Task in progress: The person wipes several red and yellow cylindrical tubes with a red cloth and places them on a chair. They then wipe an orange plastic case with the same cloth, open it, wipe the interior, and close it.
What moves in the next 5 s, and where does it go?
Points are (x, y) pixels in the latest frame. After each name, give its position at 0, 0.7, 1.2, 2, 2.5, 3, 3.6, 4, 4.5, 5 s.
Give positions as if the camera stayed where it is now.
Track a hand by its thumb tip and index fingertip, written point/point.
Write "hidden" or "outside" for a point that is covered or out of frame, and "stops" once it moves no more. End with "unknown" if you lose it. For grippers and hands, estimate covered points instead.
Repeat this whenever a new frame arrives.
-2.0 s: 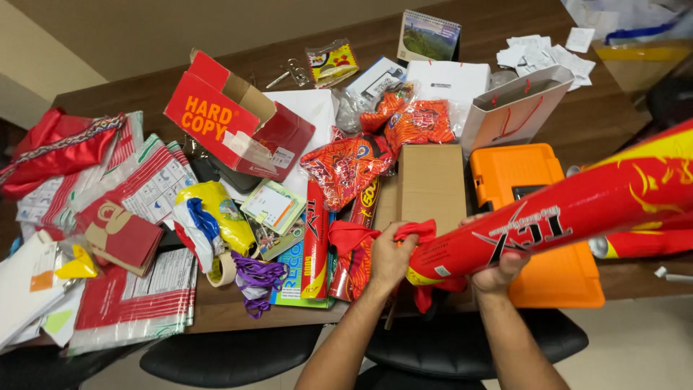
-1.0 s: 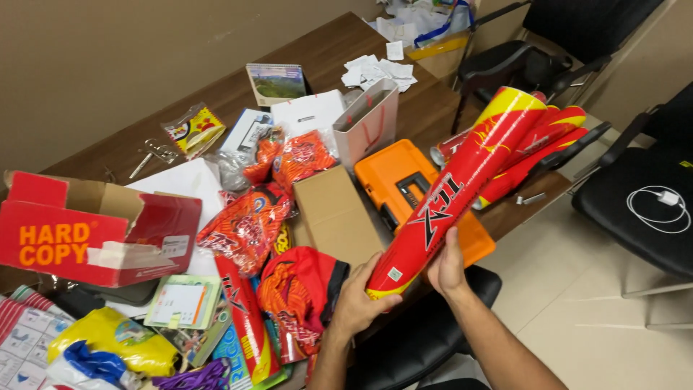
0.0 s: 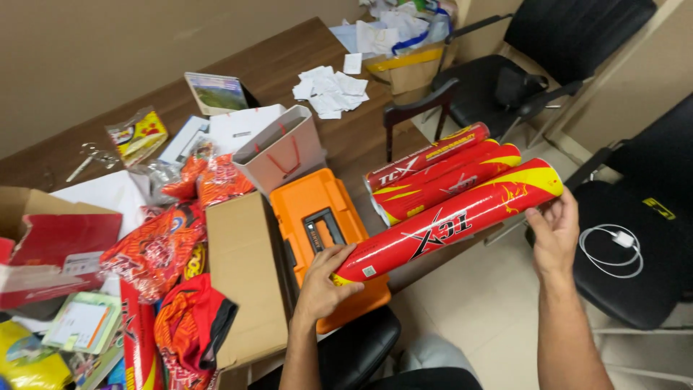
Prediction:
red and yellow shuttlecock tube: (449, 222) (461, 175) (438, 178) (452, 164) stops
red and yellow shuttlecock tube: (140, 336) (140, 336) (140, 336) (140, 336) (140, 336) (140, 336) (140, 336) (150, 330) (192, 301) (263, 271)
left hand: (361, 290)/(353, 246) (412, 201)/(400, 170) (409, 194)/(397, 170) (395, 235)/(394, 226) (372, 305)/(372, 294) (382, 371)/(383, 354) outside/(165, 376) (160, 381)/(144, 364) outside/(181, 368) (180, 339)/(176, 331)
right hand: (529, 209)/(553, 181) (535, 142)/(533, 135) (512, 150)/(510, 145) (512, 218)/(512, 204) (453, 314)/(445, 302) (449, 354)/(441, 343) outside/(239, 384) (201, 379)/(199, 361) (189, 317)/(204, 288) (256, 295)/(256, 272)

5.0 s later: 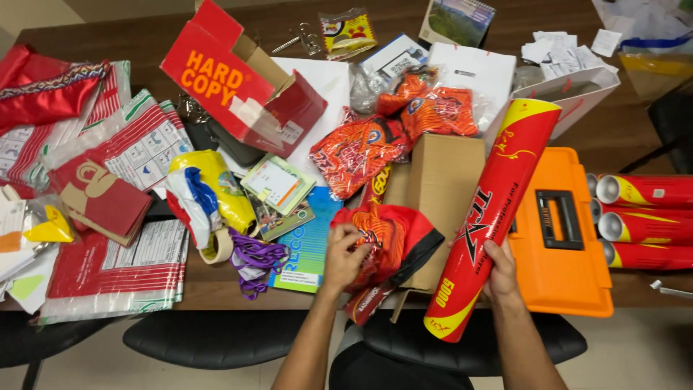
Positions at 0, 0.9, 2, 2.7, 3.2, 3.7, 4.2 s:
red and yellow shuttlecock tube: (493, 220) (483, 233) (441, 233) (377, 225) (373, 228) (408, 224) (427, 230)
red and orange patterned cloth: (384, 244) (483, 201) (413, 192) (339, 269) (318, 213) (347, 266) (409, 166)
left hand: (367, 247)/(363, 238) (516, 210)/(476, 172) (447, 203)/(406, 166) (361, 278)/(335, 238) (352, 226)/(334, 187) (386, 283)/(367, 240) (439, 181)/(414, 142)
right hand: (488, 241)/(477, 217) (511, 237)/(486, 218) (452, 273)/(436, 227) (387, 231)/(382, 214) (373, 238)/(372, 215) (429, 213)/(415, 200) (455, 211)/(424, 207)

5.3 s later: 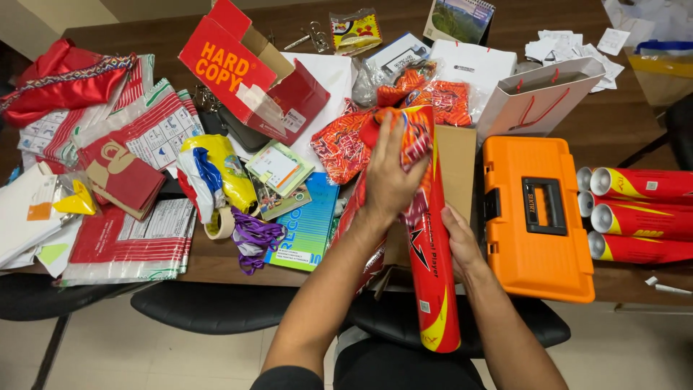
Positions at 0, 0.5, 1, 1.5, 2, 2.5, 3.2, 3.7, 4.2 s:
red and yellow shuttlecock tube: (427, 230) (424, 201) (377, 207) (360, 209) (373, 213) (347, 236) (375, 210) (353, 224) (376, 208)
red and orange patterned cloth: (403, 146) (395, 249) (371, 214) (352, 177) (331, 261) (352, 155) (338, 250) (358, 152) (339, 241)
left hand: (426, 156)/(397, 117) (413, 273)/(400, 232) (365, 193)/(347, 155) (359, 176)/(348, 132) (330, 285)/(331, 248) (342, 147)/(326, 107) (337, 283)/(339, 246) (352, 147)/(338, 107) (337, 267)/(341, 230)
right hand: (446, 206)/(422, 198) (443, 180)/(418, 181) (397, 183)/(383, 174) (384, 190)/(368, 185) (398, 188)/(377, 184) (367, 212)/(350, 209) (401, 183)/(386, 179) (374, 202)/(361, 197) (394, 186)/(380, 181)

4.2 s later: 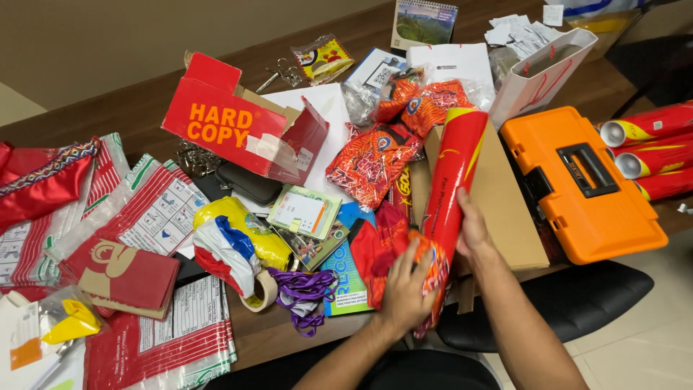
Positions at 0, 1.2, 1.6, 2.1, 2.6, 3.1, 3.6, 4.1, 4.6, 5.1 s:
red and yellow shuttlecock tube: (446, 214) (446, 233) (438, 246) (570, 225) (657, 232) outside outside outside outside outside
red and orange patterned cloth: (398, 260) (402, 251) (404, 225) (385, 224) stops
left hand: (434, 286)/(429, 248) (448, 268)/(434, 230) (419, 212)/(395, 178) (425, 248)/(426, 235) (517, 277)/(501, 246) (673, 287)/(637, 244) outside/(687, 192) (688, 135)/(657, 121) (667, 141)/(625, 132) (658, 148)/(620, 145)
right hand: (462, 187)/(438, 187) (470, 192)/(444, 190) (446, 207)/(426, 201) (626, 229)/(588, 191) outside outside outside outside outside outside

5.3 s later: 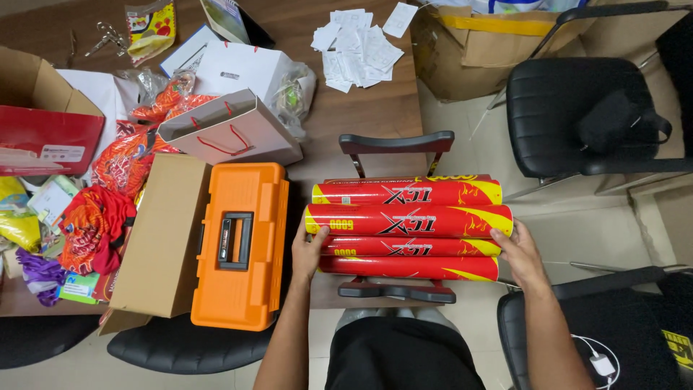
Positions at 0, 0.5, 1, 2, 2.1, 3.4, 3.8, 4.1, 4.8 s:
red and yellow shuttlecock tube: (408, 221) (418, 215) (433, 196) stops
dark red shuttlecock tube: (132, 283) (132, 283) (132, 283) (132, 283) (132, 283) (146, 272) (38, 246) (82, 207) (116, 253)
left hand: (326, 227)/(311, 209) (323, 223)/(316, 216) (302, 243)/(309, 236) (239, 373)/(251, 366) (225, 374)/(237, 368) (123, 309)/(113, 279) outside (28, 297)/(46, 263) (94, 251)/(87, 229)
right hand: (494, 229)/(504, 217) (499, 236)/(505, 230) (490, 305)/(514, 295) outside outside (111, 292)/(113, 283) (118, 266)/(119, 273) (118, 239)/(119, 228) (87, 274)/(111, 252)

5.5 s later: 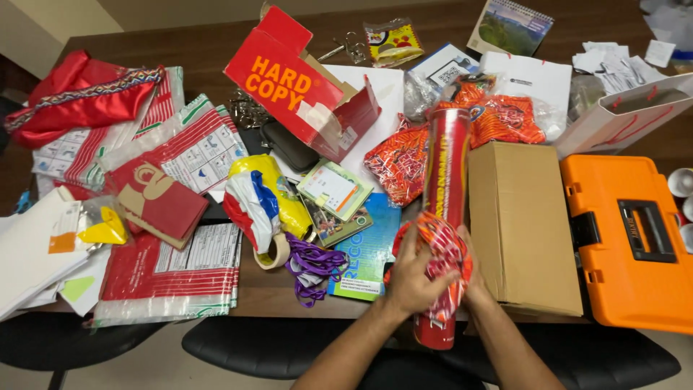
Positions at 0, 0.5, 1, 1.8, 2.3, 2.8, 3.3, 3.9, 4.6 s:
red and orange patterned cloth: (435, 258) (432, 217) (495, 222) (552, 286) (516, 174) (552, 244) (522, 304) (440, 250) (459, 187)
dark red shuttlecock tube: (444, 225) (457, 218) (501, 226) (561, 198) (550, 254) (541, 233) (523, 201) (457, 245) (466, 277)
left hand: (455, 271)/(441, 235) (466, 228)/(417, 192) (523, 226)/(488, 186) (593, 309)/(555, 260) (560, 175)/(521, 148) (586, 246)/(541, 207) (552, 316)/(512, 267) (465, 254)/(444, 225) (483, 196)/(463, 170)
right hand: (465, 236)/(437, 222) (470, 232)/(456, 209) (513, 234)/(503, 208) (580, 207)/(544, 204) (564, 246)/(526, 241) (564, 230)/(527, 226) (542, 212)/(517, 202) (473, 247)/(447, 237) (486, 270)/(463, 262)

